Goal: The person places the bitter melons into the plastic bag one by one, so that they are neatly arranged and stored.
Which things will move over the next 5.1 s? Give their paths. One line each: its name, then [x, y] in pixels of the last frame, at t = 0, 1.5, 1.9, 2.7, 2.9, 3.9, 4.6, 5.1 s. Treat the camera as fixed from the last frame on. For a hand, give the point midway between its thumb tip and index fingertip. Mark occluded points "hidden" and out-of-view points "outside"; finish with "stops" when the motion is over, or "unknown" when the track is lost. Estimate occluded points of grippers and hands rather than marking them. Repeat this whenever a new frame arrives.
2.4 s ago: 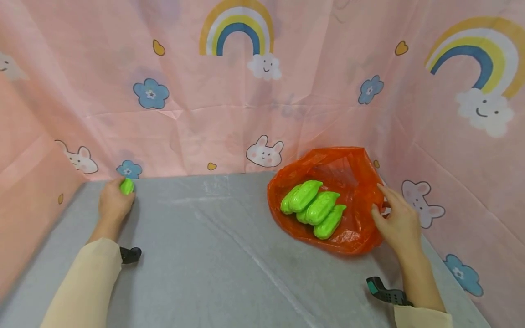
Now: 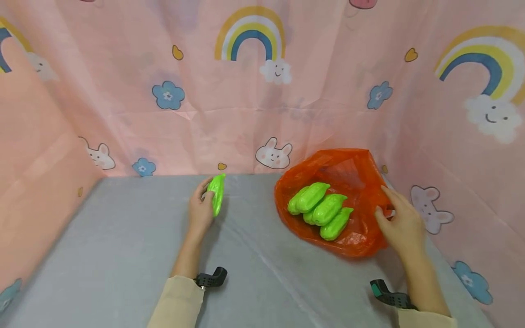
green bitter melon: [217, 194] [225, 204] [225, 204] [225, 205] [227, 202] [289, 186] [314, 185] [323, 187]
left hand: [220, 184] [236, 193] [235, 193] [235, 194] [236, 192] [301, 175] [326, 174] [335, 176]

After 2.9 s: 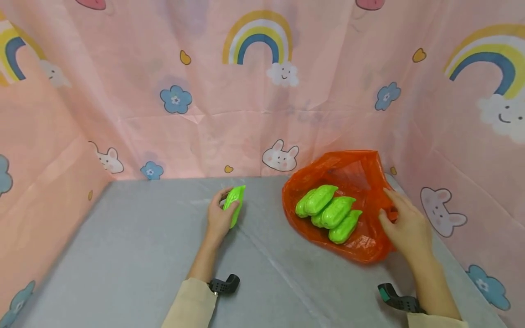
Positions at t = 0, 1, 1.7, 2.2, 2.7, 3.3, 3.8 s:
green bitter melon: [235, 204] [297, 189] [322, 187] [331, 189] [333, 196] stops
left hand: [243, 194] [308, 177] [334, 176] [343, 178] [345, 185] [346, 184] [341, 183]

